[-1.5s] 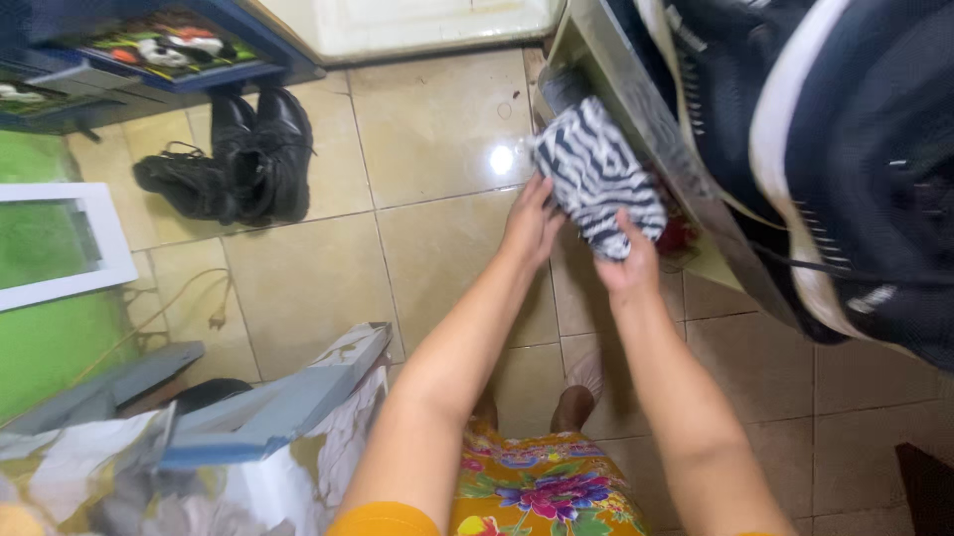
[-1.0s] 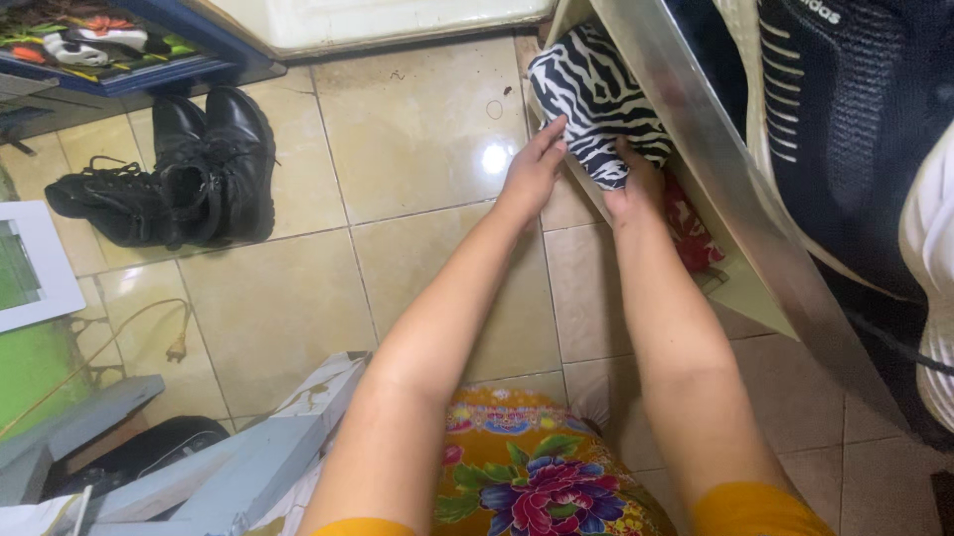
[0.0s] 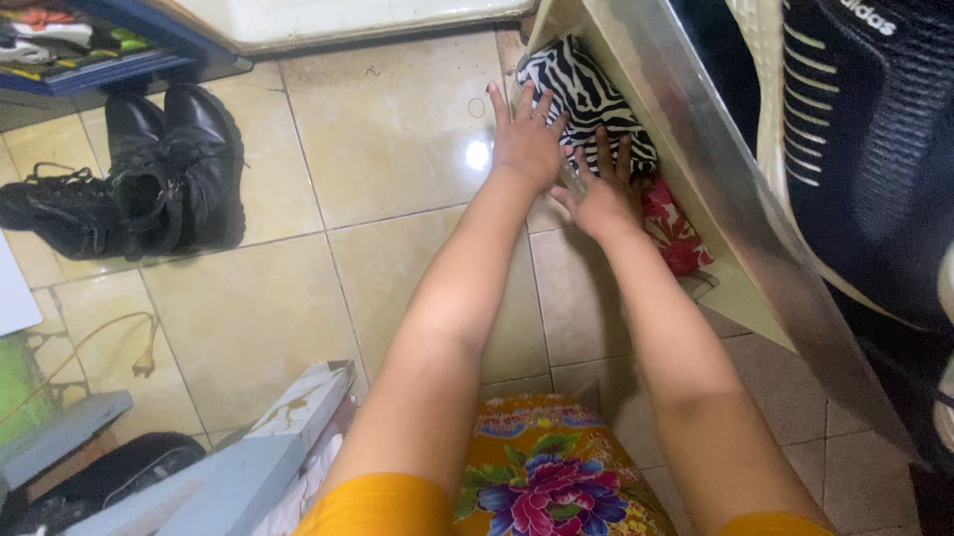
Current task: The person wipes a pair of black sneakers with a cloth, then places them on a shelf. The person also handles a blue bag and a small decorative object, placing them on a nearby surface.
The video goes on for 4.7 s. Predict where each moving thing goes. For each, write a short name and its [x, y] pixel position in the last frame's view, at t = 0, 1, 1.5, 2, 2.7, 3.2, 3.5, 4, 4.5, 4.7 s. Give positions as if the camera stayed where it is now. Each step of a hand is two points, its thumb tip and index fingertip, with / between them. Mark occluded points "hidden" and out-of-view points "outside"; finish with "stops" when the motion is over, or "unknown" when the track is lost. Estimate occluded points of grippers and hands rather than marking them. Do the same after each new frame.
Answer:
zebra-print pouch: [584, 104] [560, 96] stops
left hand: [565, 153]/[562, 121] outside outside outside outside outside outside unknown
right hand: [550, 192]/[574, 144] outside outside outside outside unknown

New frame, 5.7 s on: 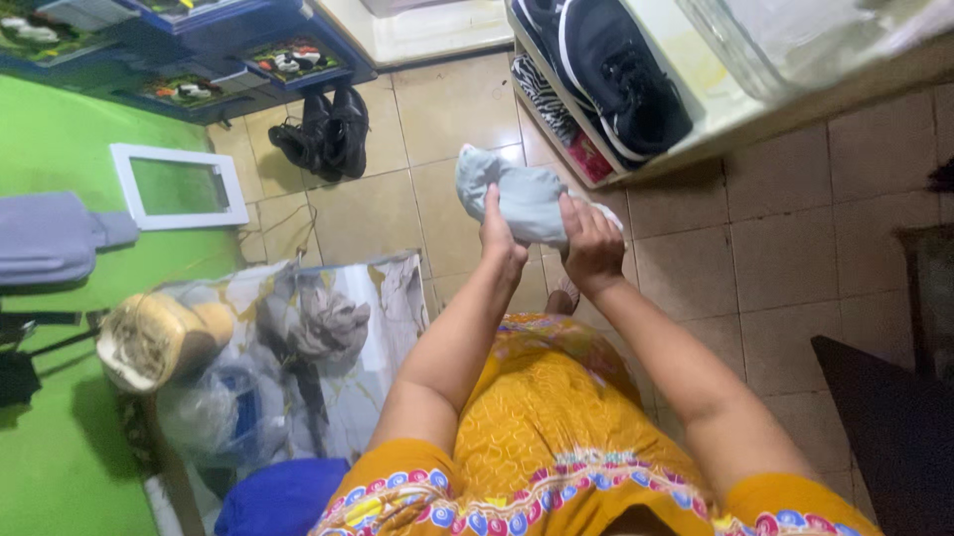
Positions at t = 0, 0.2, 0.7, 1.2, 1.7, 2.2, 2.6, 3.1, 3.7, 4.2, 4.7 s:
pale gray-green wrapped bundle: [531, 203] [527, 184] [525, 175] [540, 146] [543, 158] [548, 162] [551, 162] [553, 146] stops
left hand: [490, 187]/[508, 189] [494, 172]/[507, 178] [504, 164]/[504, 165] [532, 131]/[525, 132] [530, 143]/[536, 133] [540, 157]/[535, 130] [539, 162]/[537, 128] [531, 169]/[527, 134] [510, 208]/[489, 172] [433, 314]/[393, 287] [364, 437]/[324, 430]
right hand: [572, 226]/[563, 194] [559, 215]/[553, 180] [543, 205]/[542, 175] [564, 153]/[572, 153] [554, 183]/[562, 164] [532, 192]/[554, 171] [541, 203]/[559, 203] [540, 199]/[553, 188] [516, 206]/[521, 192] [465, 299]/[458, 279] [381, 421]/[369, 408]

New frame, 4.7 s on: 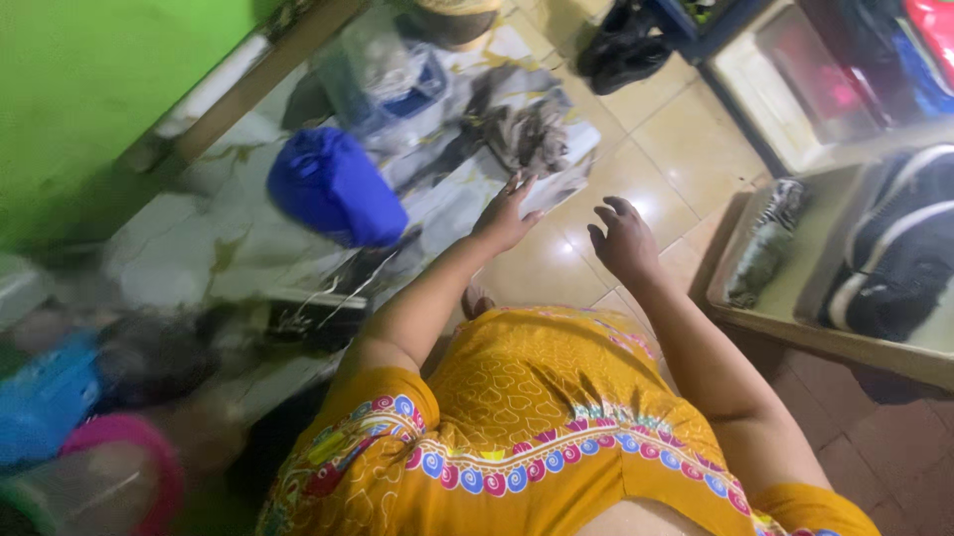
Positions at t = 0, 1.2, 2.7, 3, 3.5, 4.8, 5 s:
blue fabric bag: [337, 188] [346, 179] [471, 141] [453, 140] [467, 140] [465, 158] [456, 159]
left hand: [541, 215]/[533, 173] [362, 155]/[358, 154] [443, 127]/[449, 113] [434, 142]/[417, 95] [450, 148]/[443, 152] [455, 169]/[456, 149] [441, 134]/[442, 133]
right hand: [593, 229]/[598, 212] [540, 209]/[545, 195] [478, 163]/[483, 158] [479, 128]/[479, 131] [537, 92]/[539, 69] [484, 119]/[476, 106] [497, 103]/[491, 84]

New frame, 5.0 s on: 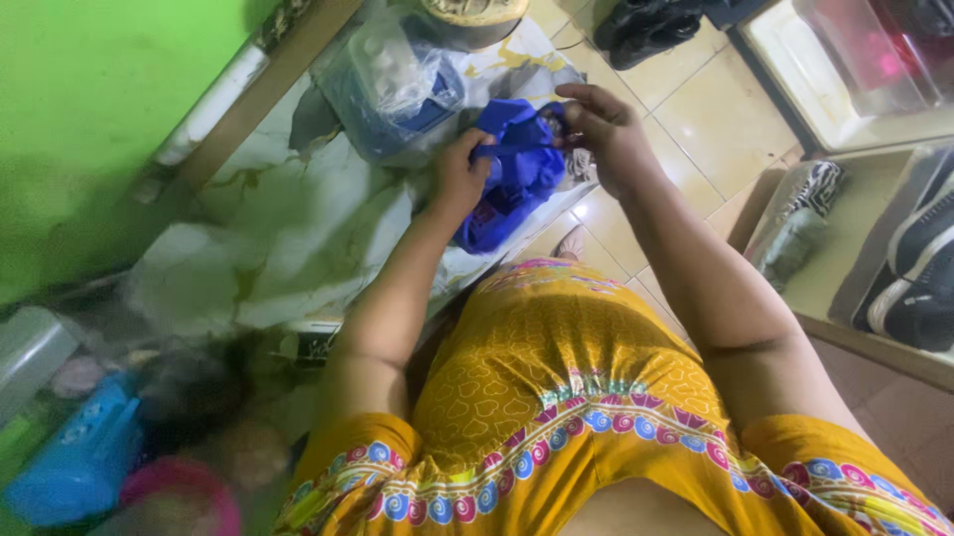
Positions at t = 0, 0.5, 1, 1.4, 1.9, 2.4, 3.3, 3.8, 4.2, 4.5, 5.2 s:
blue fabric bag: [511, 173] [524, 161] [506, 160] [495, 157] [483, 165] [498, 158] [515, 159] [521, 160] [516, 159] [514, 162] [476, 170]
left hand: [493, 144]/[493, 142] [446, 73]/[445, 65] [444, 113]/[421, 67] [498, 202]/[491, 209] [436, 204]/[439, 180] [442, 225]/[436, 176] [456, 220]/[434, 158] [458, 199]/[455, 206] [455, 199]/[448, 202] [443, 203]/[440, 194] [441, 203]/[424, 202]
right hand: [570, 113]/[558, 87] [598, 198]/[600, 175] [557, 166]/[548, 153] [565, 156]/[547, 129] [551, 140]/[536, 119] [484, 204]/[489, 206] [496, 201]/[492, 196] [499, 210]/[474, 177] [492, 210]/[470, 174] [494, 213]/[466, 173] [478, 205]/[462, 166]

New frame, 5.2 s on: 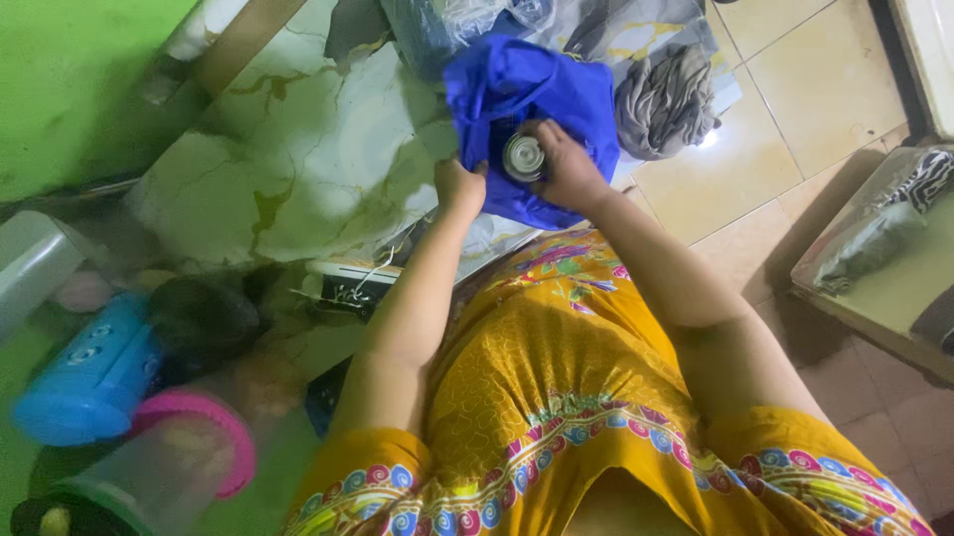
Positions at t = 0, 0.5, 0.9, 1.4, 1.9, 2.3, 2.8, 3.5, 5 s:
blue fabric bag: [532, 128] [549, 140] [547, 138] [548, 143] [542, 139] [544, 138] [545, 138] [543, 140] [558, 140]
metal can with red band: [525, 156] [521, 175] stops
dark can with silver top: hidden hidden hidden hidden [521, 143] [494, 149] stops
blue-gray can with silver top: [621, 125] [621, 125] [621, 125] [621, 125] [621, 125] [621, 125] [621, 125] [530, 134] [520, 123]
left hand: [485, 161]/[465, 157] [486, 164]/[475, 153] [467, 147]/[465, 142] [466, 149]/[467, 143] [457, 146]/[462, 140] [459, 147]/[460, 143] [459, 140]/[462, 141] [465, 142]/[466, 137] [480, 153]/[482, 145]
right hand: [532, 181]/[523, 132] [543, 194]/[525, 158] [565, 104]/[566, 87] [514, 110]/[524, 73] [535, 89]/[509, 103] [511, 109]/[488, 136] [553, 169]/[561, 137] [531, 145]/[544, 111] [572, 190]/[571, 181]

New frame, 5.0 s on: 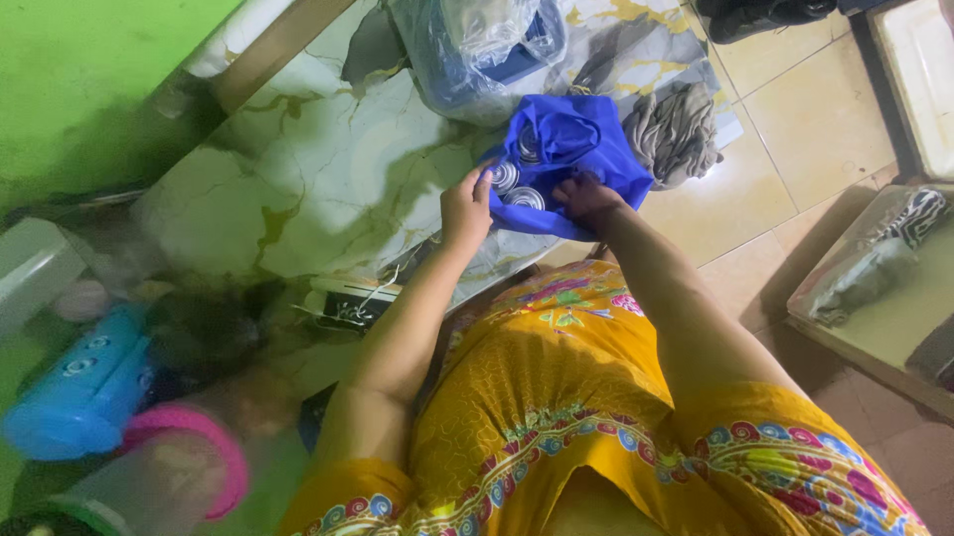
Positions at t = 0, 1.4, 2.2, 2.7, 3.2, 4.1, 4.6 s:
blue fabric bag: [566, 164] [567, 183] [535, 245] [516, 220] [540, 191] [516, 186] [519, 192]
left hand: [491, 174]/[492, 167] [498, 190]/[503, 150] [555, 204]/[555, 178] [542, 143]/[562, 156] [563, 163]/[567, 152] [421, 184]/[408, 173] [415, 186]/[417, 176]
right hand: [575, 213]/[574, 205] [606, 209]/[592, 197] [581, 232]/[569, 222] [555, 225]/[540, 214] [590, 152]/[606, 150] [656, 154]/[658, 148] [660, 148]/[671, 143]

